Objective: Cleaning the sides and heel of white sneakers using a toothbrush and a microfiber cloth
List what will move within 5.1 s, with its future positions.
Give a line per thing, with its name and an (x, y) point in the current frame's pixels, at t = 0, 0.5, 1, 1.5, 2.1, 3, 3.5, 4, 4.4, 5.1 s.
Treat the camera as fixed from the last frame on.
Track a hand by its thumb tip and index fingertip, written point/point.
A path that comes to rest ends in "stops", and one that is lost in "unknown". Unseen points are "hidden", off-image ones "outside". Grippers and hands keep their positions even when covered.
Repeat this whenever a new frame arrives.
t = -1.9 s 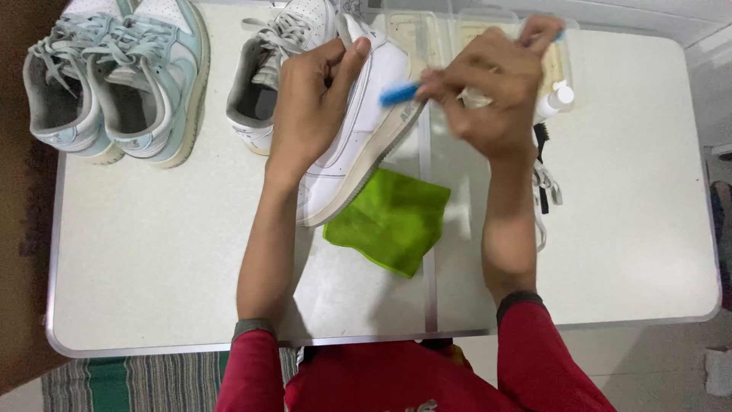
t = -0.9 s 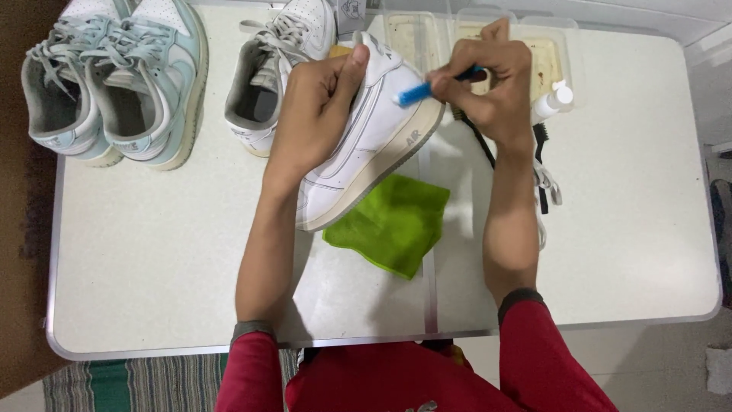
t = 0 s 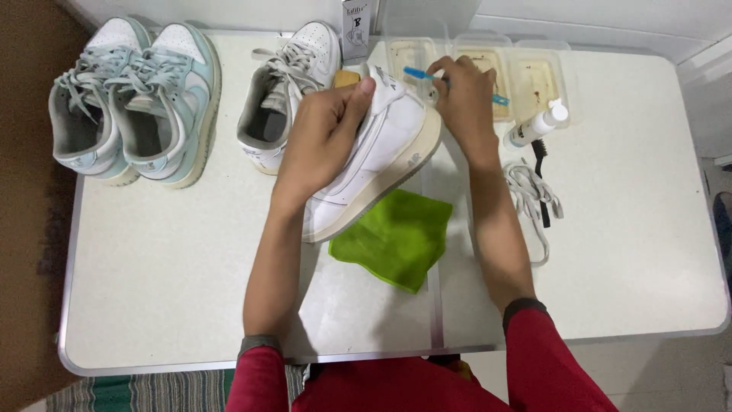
white Nike Air sneaker: (373, 154) (367, 148) (371, 155) (367, 151) (373, 154) (361, 146) (366, 148) (369, 149) (368, 146) (361, 135)
blue toothbrush: (454, 86) (491, 50) (516, 72) (474, 72) (488, 72) (449, 98) (458, 90) (476, 73) (463, 49) (463, 111)
left hand: (370, 84)/(338, 127) (346, 63)/(344, 123) (360, 70)/(351, 129) (353, 68)/(324, 114) (362, 69)/(337, 115) (340, 56)/(324, 109) (345, 60)/(336, 114) (346, 61)/(325, 111) (342, 58)/(323, 111) (329, 51)/(310, 108)
right hand: (435, 80)/(429, 75) (446, 49)/(450, 44) (428, 96)/(431, 94) (412, 84)/(417, 83) (426, 79)/(430, 74) (388, 113)/(389, 123) (391, 107)/(397, 129) (408, 84)/(418, 94) (460, 64)/(451, 51) (450, 112)/(452, 108)

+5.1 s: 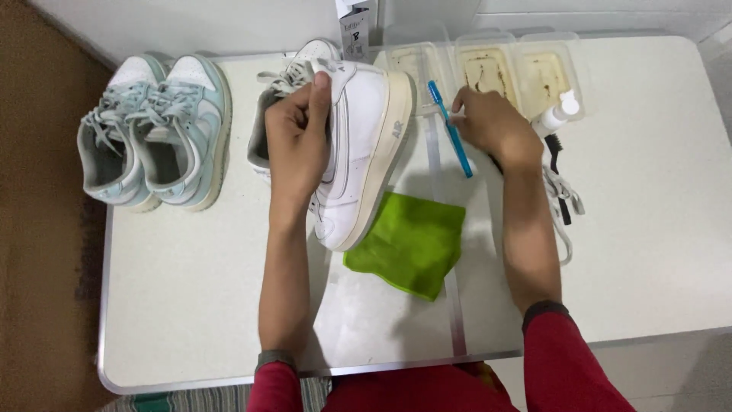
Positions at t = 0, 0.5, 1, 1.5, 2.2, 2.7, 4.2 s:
white Nike Air sneaker: (360, 154) (359, 157) (355, 154) (350, 178) (364, 200) (341, 137) (393, 153)
green microfiber cloth: (408, 244) (405, 248) (472, 87) (373, 101) (384, 121) (406, 193) (417, 247)
left hand: (322, 78)/(309, 132) (313, 74)/(323, 123) (315, 78)/(302, 133) (330, 90)/(327, 131) (314, 75)/(318, 130) (286, 69)/(283, 127) (384, 156)/(374, 150)
right hand: (454, 118)/(456, 114) (394, 233)/(392, 195) (486, 87)/(485, 81) (367, 139)/(360, 79) (413, 161)/(360, 130) (431, 201)/(396, 187) (412, 165)/(409, 135)

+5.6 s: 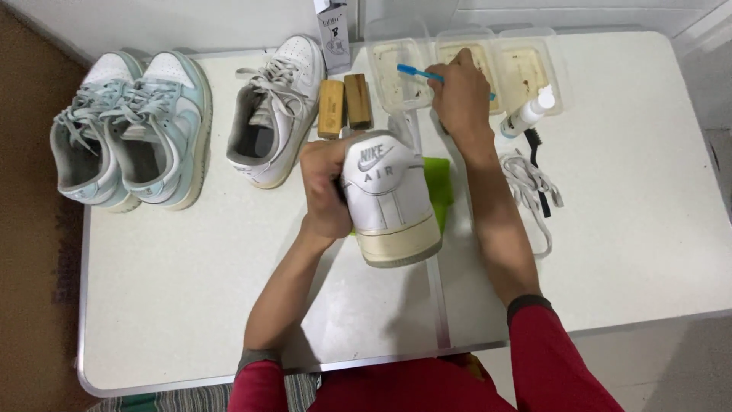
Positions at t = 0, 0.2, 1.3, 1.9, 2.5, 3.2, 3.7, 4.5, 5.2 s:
white Nike Air sneaker: (387, 192) (375, 183) (390, 174) (383, 174) (385, 171) (376, 172) (380, 172) (376, 171) (355, 166)
blue toothbrush: (446, 81) (447, 86) (448, 146) (418, 156) (418, 141) (437, 128) (416, 137) (404, 144) (386, 142)
left hand: (334, 169)/(390, 149) (321, 168)/(364, 149) (433, 186)/(397, 146) (428, 189)/(383, 160) (425, 191)/(401, 145) (417, 192)/(387, 154) (421, 196)/(400, 145) (415, 196)/(392, 153) (381, 185)/(367, 141)
right hand: (432, 79)/(428, 68) (432, 83)/(431, 73) (433, 118)/(448, 116) (421, 133)/(431, 142) (429, 118)/(430, 133) (434, 111)/(446, 121) (421, 123)/(425, 131) (402, 137)/(419, 144) (394, 125)/(409, 146)

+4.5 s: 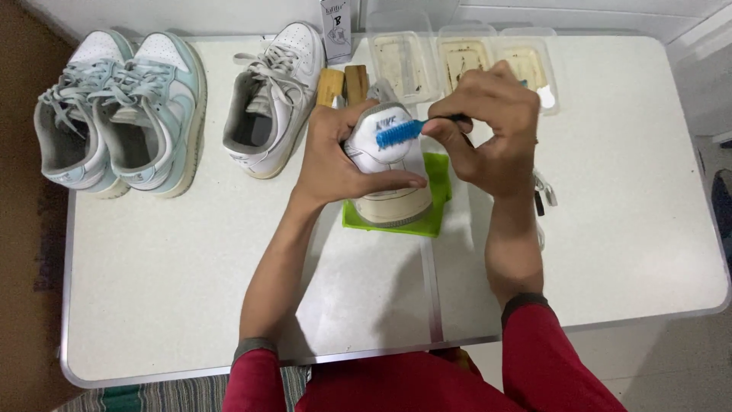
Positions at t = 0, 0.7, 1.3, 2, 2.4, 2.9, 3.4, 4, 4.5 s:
white Nike Air sneaker: (387, 158) (363, 153) (394, 147) (395, 132) (391, 139) (391, 161) (382, 165) stops
blue toothbrush: (454, 117) (433, 112) (502, 111) (492, 80) (476, 83) (463, 106) (464, 125) (469, 108) (457, 123)
left hand: (426, 184)/(404, 140) (390, 172)/(376, 127) (463, 173)/(414, 98) (432, 173)/(385, 126) (437, 180)/(373, 132) (436, 187)/(413, 130) (425, 189)/(396, 144) stops
right hand: (417, 123)/(431, 132) (406, 112)/(418, 134) (450, 121)/(473, 111) (443, 80)/(466, 92) (435, 85)/(449, 91) (427, 104)/(436, 111) (413, 138)/(438, 142) (436, 106)/(447, 121) (414, 128)/(435, 133)

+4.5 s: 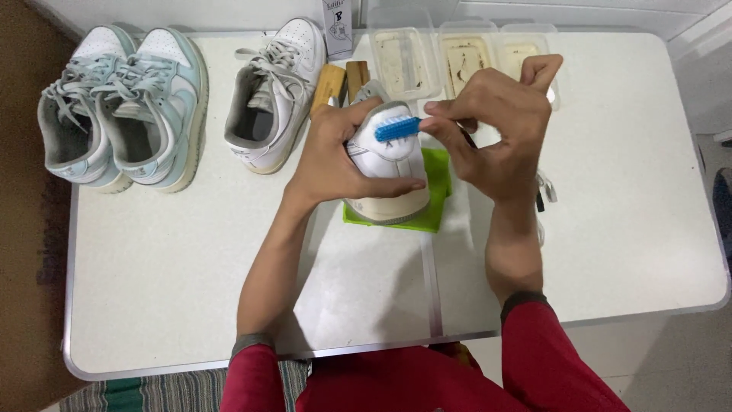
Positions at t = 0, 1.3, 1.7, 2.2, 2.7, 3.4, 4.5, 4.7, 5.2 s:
white Nike Air sneaker: (384, 158) (384, 155) (385, 149) (386, 137) (383, 136) (383, 139) (382, 138) (383, 138) (376, 140)
blue toothbrush: (457, 114) (466, 100) (454, 104) (455, 83) (461, 80) (466, 75) (452, 92) (453, 81) (460, 91)
left hand: (426, 185)/(400, 140) (426, 182)/(394, 139) (427, 171)/(398, 130) (448, 146)/(380, 119) (446, 150)/(388, 88) (451, 154)/(394, 114) (439, 154)/(392, 95) (444, 157)/(392, 112) (436, 154)/(394, 103)
right hand: (415, 119)/(435, 125) (431, 94)/(442, 109) (421, 102)/(433, 114) (437, 93)/(439, 76) (443, 80)/(444, 83) (443, 68)/(449, 86) (433, 90)/(435, 109) (432, 73)/(445, 93) (436, 83)/(456, 104)

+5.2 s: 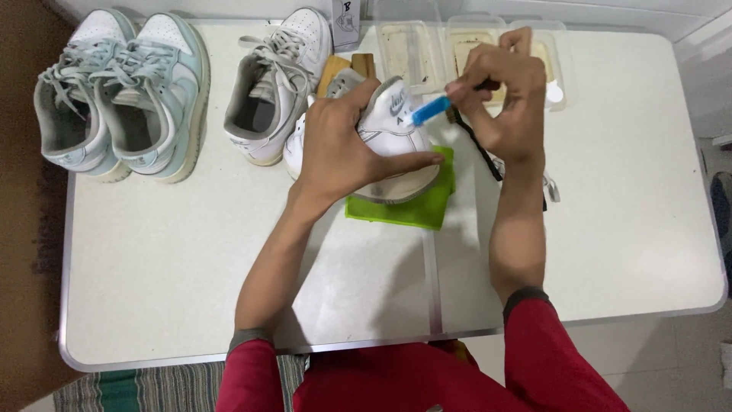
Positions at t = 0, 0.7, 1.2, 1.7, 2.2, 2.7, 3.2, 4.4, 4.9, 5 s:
blue toothbrush: (467, 92) (467, 90) (478, 115) (456, 87) (451, 100) (454, 83) (460, 96) (480, 83) (469, 55) (459, 84)
left hand: (441, 155)/(399, 101) (441, 161)/(398, 106) (441, 168)/(378, 133) (440, 172)/(381, 131) (433, 167)/(379, 126) (438, 167)/(392, 120) (445, 173)/(401, 125) (436, 161)/(395, 105) (435, 157)/(377, 119) (438, 157)/(365, 121)
right hand: (443, 82)/(462, 105) (444, 88)/(453, 99) (404, 125)/(433, 130) (427, 82)/(439, 92) (422, 99)/(436, 111) (434, 79)/(449, 91) (431, 92)/(448, 113) (449, 77)/(456, 93) (471, 41)/(466, 54) (448, 72)/(449, 84)

